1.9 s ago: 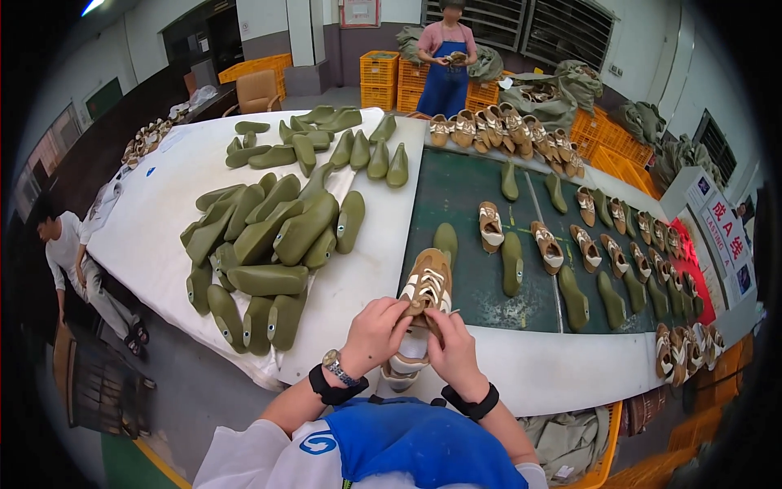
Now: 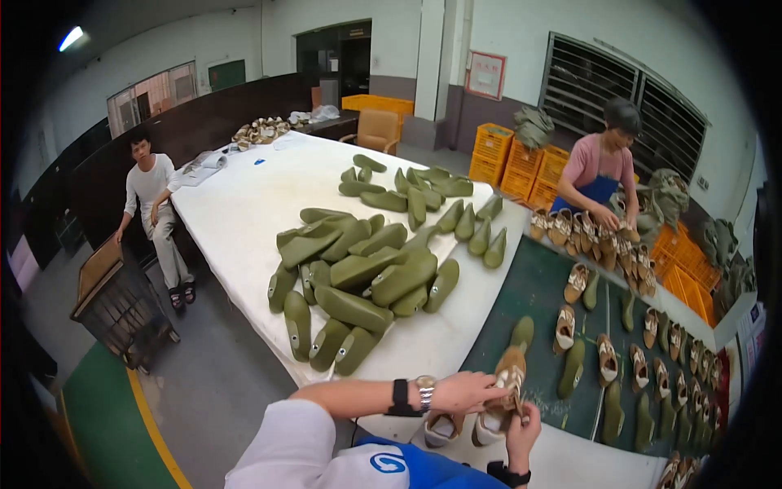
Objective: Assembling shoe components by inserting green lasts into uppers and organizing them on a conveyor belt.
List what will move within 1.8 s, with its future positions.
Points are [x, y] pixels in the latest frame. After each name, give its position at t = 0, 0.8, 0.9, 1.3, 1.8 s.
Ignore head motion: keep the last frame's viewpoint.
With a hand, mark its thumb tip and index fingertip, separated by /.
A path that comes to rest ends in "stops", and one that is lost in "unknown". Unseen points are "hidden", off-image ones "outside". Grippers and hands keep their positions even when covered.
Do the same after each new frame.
brown and white sneaker upper: [502, 394] [499, 436] [500, 437] [502, 435] [518, 393]
green shoe last: [404, 276] [410, 278] [421, 287] [427, 358] [431, 356]
left hand: [476, 407]/[498, 392] [403, 284]/[387, 280] [414, 283]/[398, 280] [403, 377]/[386, 370] [412, 382]/[413, 359]
right hand: [515, 417]/[523, 405] [509, 457]/[513, 449] [507, 460]/[513, 451] [488, 468]/[503, 458] [515, 411]/[518, 422]

